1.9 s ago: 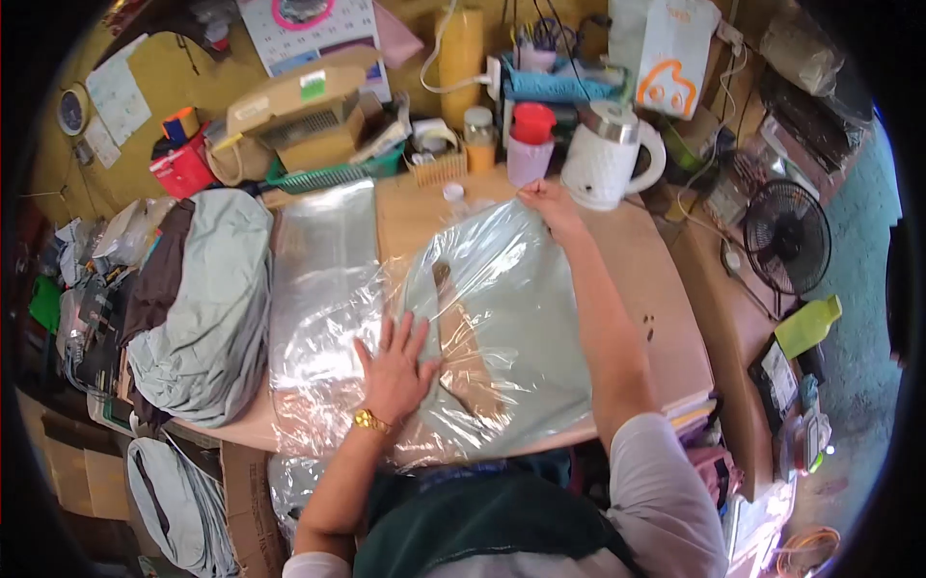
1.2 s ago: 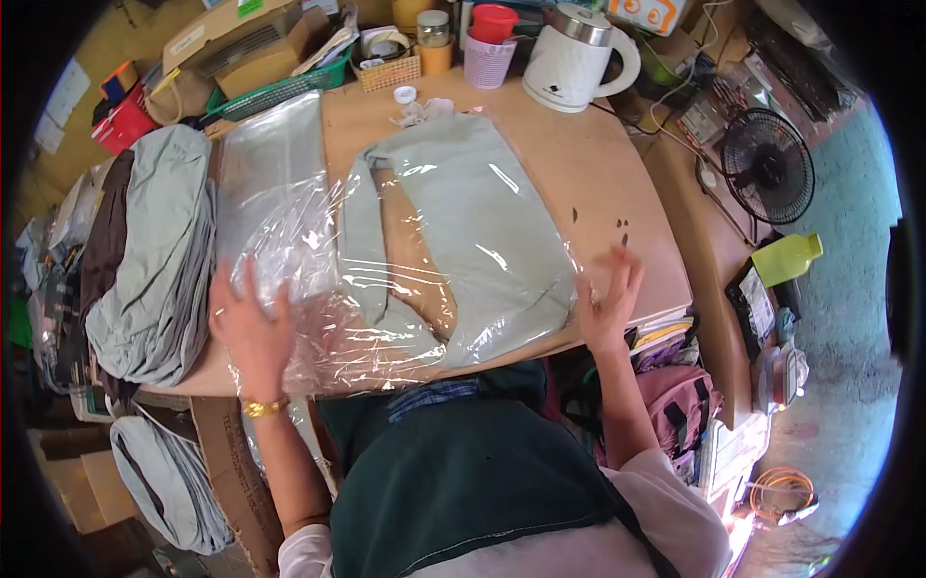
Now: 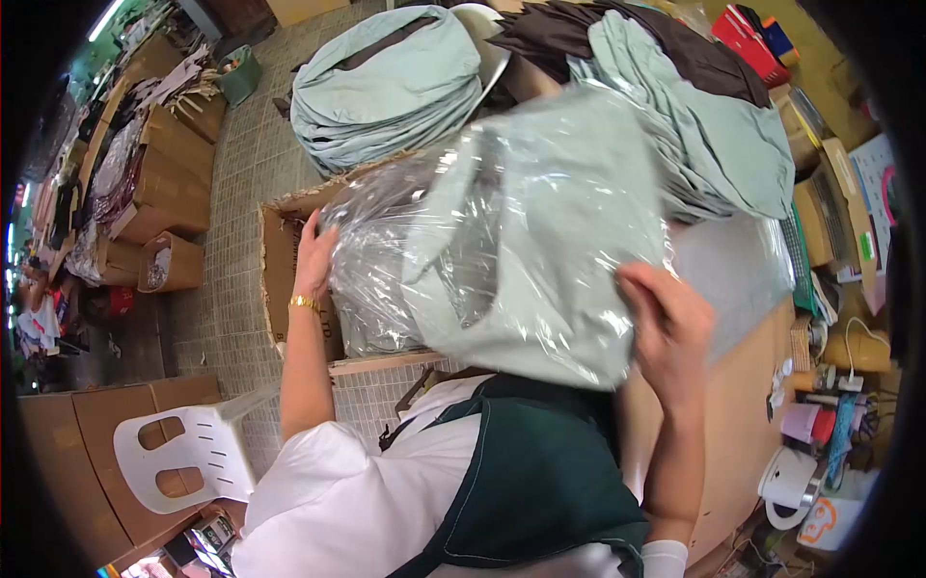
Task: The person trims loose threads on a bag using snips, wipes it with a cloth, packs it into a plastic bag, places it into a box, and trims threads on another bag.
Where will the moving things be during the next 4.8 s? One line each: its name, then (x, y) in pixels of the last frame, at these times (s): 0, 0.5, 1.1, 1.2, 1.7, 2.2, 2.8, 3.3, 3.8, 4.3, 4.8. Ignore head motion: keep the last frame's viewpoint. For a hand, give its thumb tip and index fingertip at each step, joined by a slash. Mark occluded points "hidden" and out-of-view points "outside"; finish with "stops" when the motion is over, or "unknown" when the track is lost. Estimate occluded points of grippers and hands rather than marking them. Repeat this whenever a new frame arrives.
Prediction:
pale green bag in clear plastic sleeve: (506, 238) (444, 262) (519, 282) stops
pale green bag with brown lining: (687, 108) (687, 108) (687, 108) (687, 108) (687, 108) (699, 108) (767, 162) (691, 444) (692, 453) stops
black thread snips: hidden hidden (778, 409) (778, 409) (779, 427) (771, 416) (781, 474) (692, 472) (699, 469) (729, 461) (735, 472)
small white cloth: (777, 390) (777, 390) (777, 390) (777, 390) (783, 362) (783, 330) stops
left hand: (341, 227)/(326, 209) (360, 281)/(334, 273) (337, 231)/(313, 219) (384, 188)/(367, 168) (731, 187)/(750, 168) (699, 166)/(713, 143) (805, 247)/(800, 239) unknown
right hand: (635, 287)/(633, 274) (543, 285)/(542, 274) (732, 388)/(737, 378) (755, 401)/(763, 397) (783, 378)/(789, 380) (756, 420)/(765, 421) (766, 473)/(768, 464) (681, 476)/(705, 452) (689, 468)/(711, 452) (729, 455)/(720, 462) (730, 460)/(717, 459)

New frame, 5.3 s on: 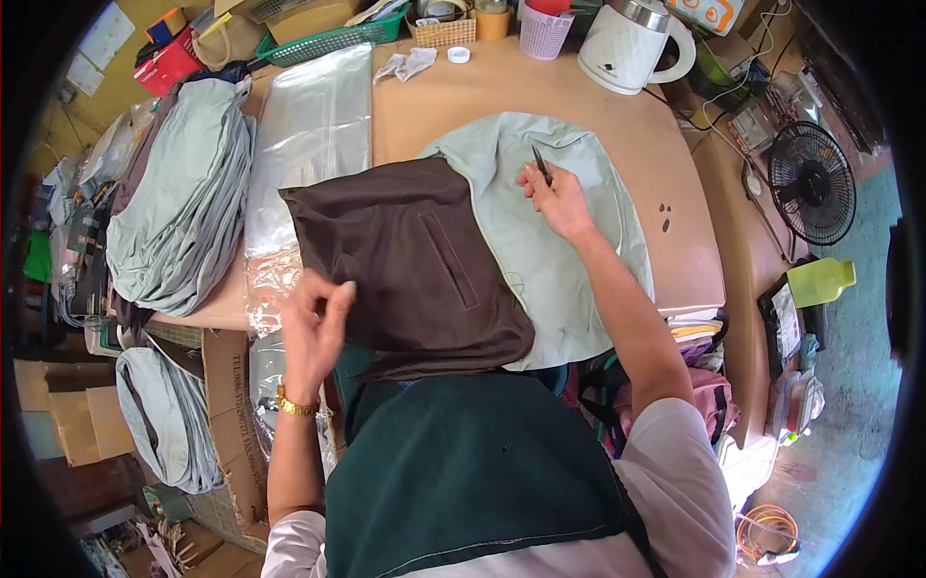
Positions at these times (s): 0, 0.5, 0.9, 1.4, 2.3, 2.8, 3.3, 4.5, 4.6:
pale green bag with brown lining: (475, 253) (475, 253) (474, 250) (471, 250) (474, 249) (494, 255) (494, 252) (475, 282) (474, 283)
black thread snips: (543, 168) (545, 276) (552, 264) (534, 306) (535, 298) (521, 210) (488, 149) (417, 201) (419, 201)
left hand: (363, 291)/(353, 305) (515, 323)/(499, 278) (502, 297)/(497, 290) (486, 301)/(479, 303) (479, 308)/(468, 312) (315, 196)/(283, 182) (294, 214)/(284, 192) (334, 187)/(345, 171) (329, 191)/(341, 177)
right hand: (527, 166)/(524, 182) (529, 269)/(530, 264) (533, 265)/(531, 265) (528, 316)/(534, 294) (532, 304)/(545, 295) (495, 207)/(498, 191) (474, 157)/(484, 146) (382, 221)/(391, 204) (380, 219)/(388, 201)

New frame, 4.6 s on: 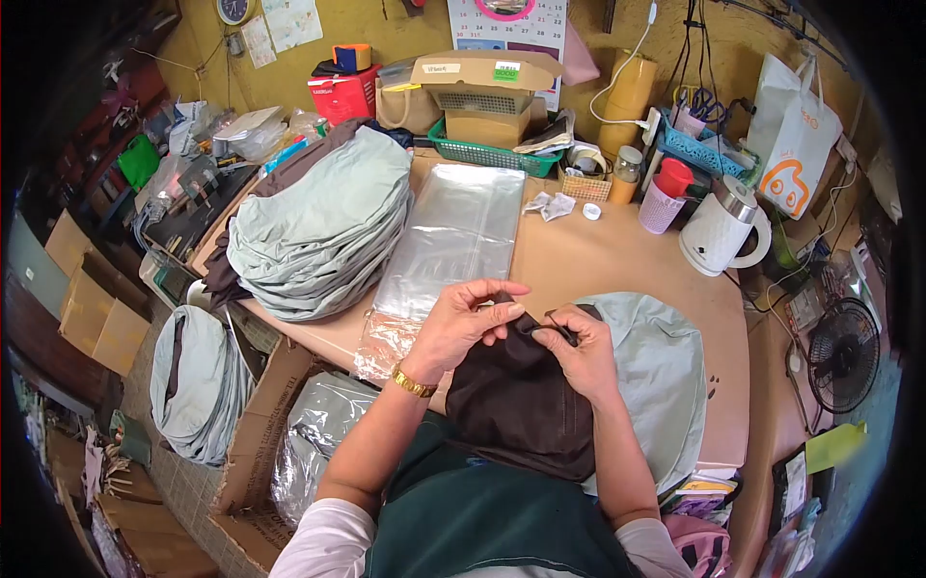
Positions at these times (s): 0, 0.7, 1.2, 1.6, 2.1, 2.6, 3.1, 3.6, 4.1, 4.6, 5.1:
pale green bag with brown lining: (576, 400) (576, 406) (575, 408) (582, 397) (579, 391) (584, 394) (587, 402) (585, 403) (587, 392) (583, 380) (622, 384)
black thread snips: (564, 332) (531, 307) (534, 307) (580, 302) (591, 291) (585, 300) (547, 291) (546, 295) (607, 291) (595, 309) (660, 303)
left hand: (513, 302)/(520, 295) (499, 280)/(506, 304) (507, 280)/(510, 306) (504, 283)/(514, 301) (512, 287)/(497, 239) (518, 279)/(519, 295) (519, 274)/(519, 296) (518, 282)/(516, 299) (437, 252)/(431, 252) (507, 279)/(496, 298) (496, 266)/(479, 273)
right hand: (534, 335)/(542, 324) (541, 322)/(549, 303) (543, 322)/(552, 306) (555, 302)/(565, 296) (559, 288)/(568, 299) (559, 293)/(566, 293) (561, 307)/(564, 287) (556, 309)/(562, 293) (571, 288)/(578, 296) (596, 304)/(604, 295) (657, 303)/(664, 298)

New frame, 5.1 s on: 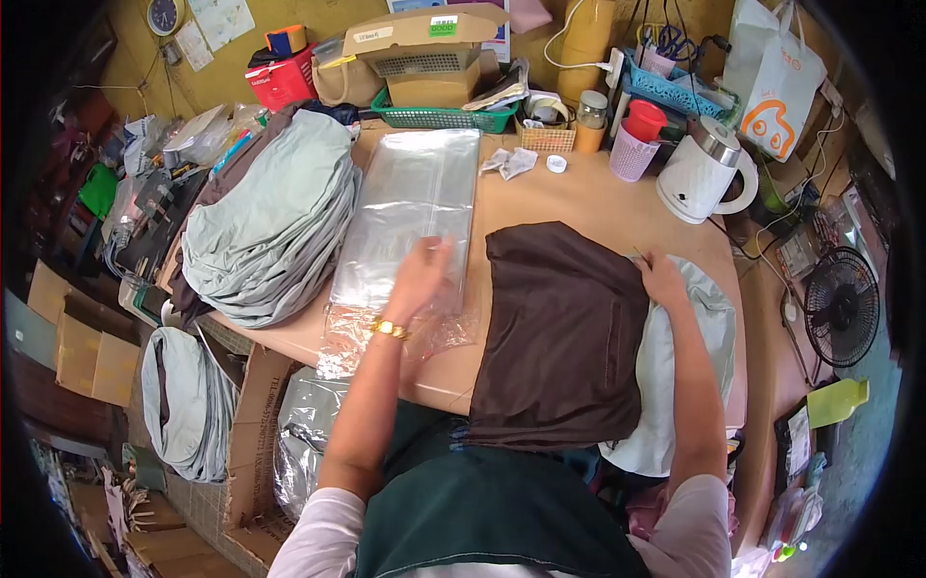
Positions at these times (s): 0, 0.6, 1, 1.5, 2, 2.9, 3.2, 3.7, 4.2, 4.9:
pale green bag with brown lining: (608, 347) (578, 340) (579, 335) (583, 335) (582, 342) (576, 351) (574, 347) (581, 339) (575, 349) (577, 348)
black thread snips: (641, 259) (565, 225) (580, 217) (592, 217) (519, 242) (551, 236) (541, 244) (563, 221) (513, 258) (553, 241)
left hand: (448, 240)/(435, 248) (482, 268)/(477, 279) (446, 227)/(416, 200) (470, 259)/(465, 269) (466, 256)/(466, 265) (467, 285)/(461, 270) (491, 267)/(477, 249) (471, 260)/(472, 268) (467, 258)/(469, 265) (374, 226)/(363, 222)
right hand: (638, 259)/(645, 253) (547, 218)/(555, 226) (561, 205)/(567, 217) (574, 204)/(575, 212) (521, 249)/(528, 229) (537, 243)/(551, 238) (534, 243)/(549, 237) (548, 216)/(562, 211) (511, 263)/(521, 249) (544, 239)/(560, 234)

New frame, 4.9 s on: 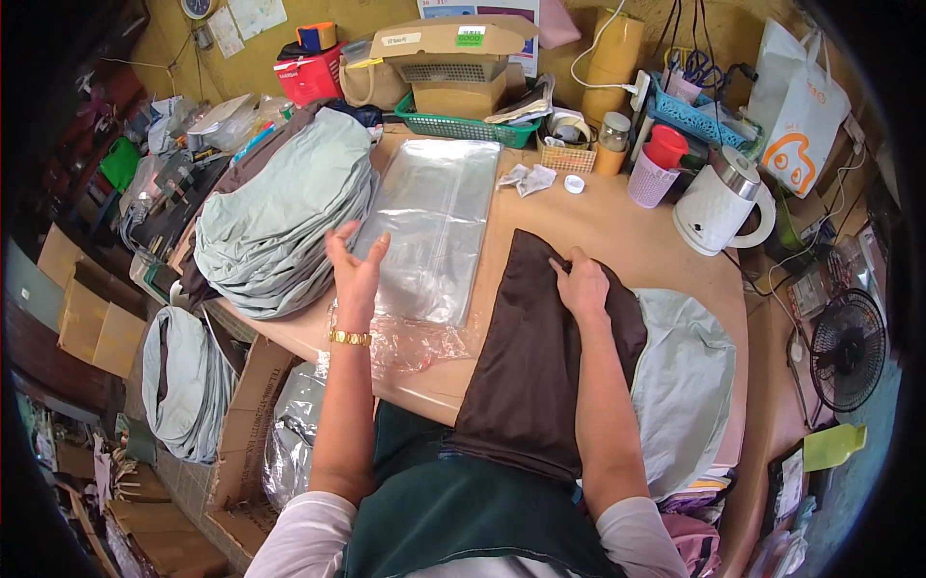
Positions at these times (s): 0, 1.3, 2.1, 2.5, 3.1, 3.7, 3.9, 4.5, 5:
pale green bag with brown lining: (576, 373) (584, 364) (583, 368) (583, 368) (576, 373) (585, 373) (584, 373) (577, 385) (601, 387)
black thread snips: (563, 263) (610, 256) (599, 256) (574, 247) (552, 253) (565, 260) (568, 257) (562, 272) (556, 284)
left hand: (384, 232)/(374, 227) (524, 243)/(514, 257) (530, 244)/(525, 254) (513, 236)/(523, 245) (511, 240)/(521, 249) (482, 315)/(464, 331) (464, 313)/(449, 335) (448, 373)/(445, 362) (511, 314)/(498, 297)
right hand: (554, 260)/(571, 256) (599, 242)/(604, 253) (587, 244)/(595, 252) (563, 244)/(578, 232) (543, 255)/(557, 242) (556, 261)/(571, 255) (559, 256)/(572, 256) (534, 275)/(549, 257) (547, 269)/(559, 277)

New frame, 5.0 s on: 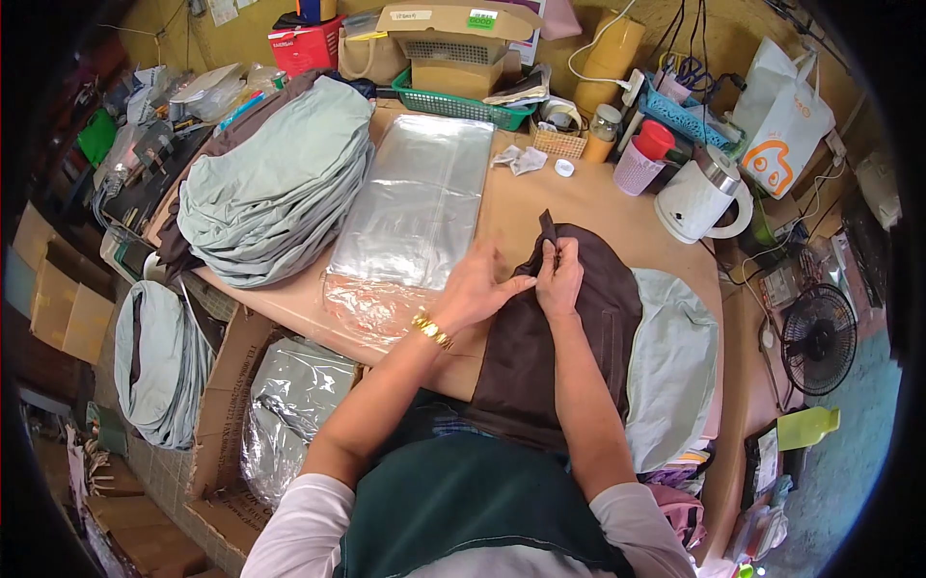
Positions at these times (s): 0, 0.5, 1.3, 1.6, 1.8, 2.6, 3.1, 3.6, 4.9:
pale green bag with brown lining: (596, 354) (609, 352) (614, 347) stops
black thread snips: (554, 256) (565, 244) (586, 251) (580, 251) (580, 252) (579, 252) (566, 241) (543, 250) (560, 241)
left hand: (513, 281)/(499, 265) (482, 267)/(477, 278) (459, 225)/(459, 240) (505, 232)/(499, 239) (526, 242)/(523, 244) (511, 239)/(518, 251) (510, 239)/(517, 246) (504, 238)/(513, 246) (505, 302)/(494, 308)
right hand: (546, 241)/(557, 250) (550, 239)/(571, 225) (576, 237)/(583, 244) (571, 237)/(579, 244) (571, 238)/(579, 245) (567, 240)/(576, 243) (554, 243)/(565, 224) (540, 255)/(551, 243) (551, 241)/(565, 235)

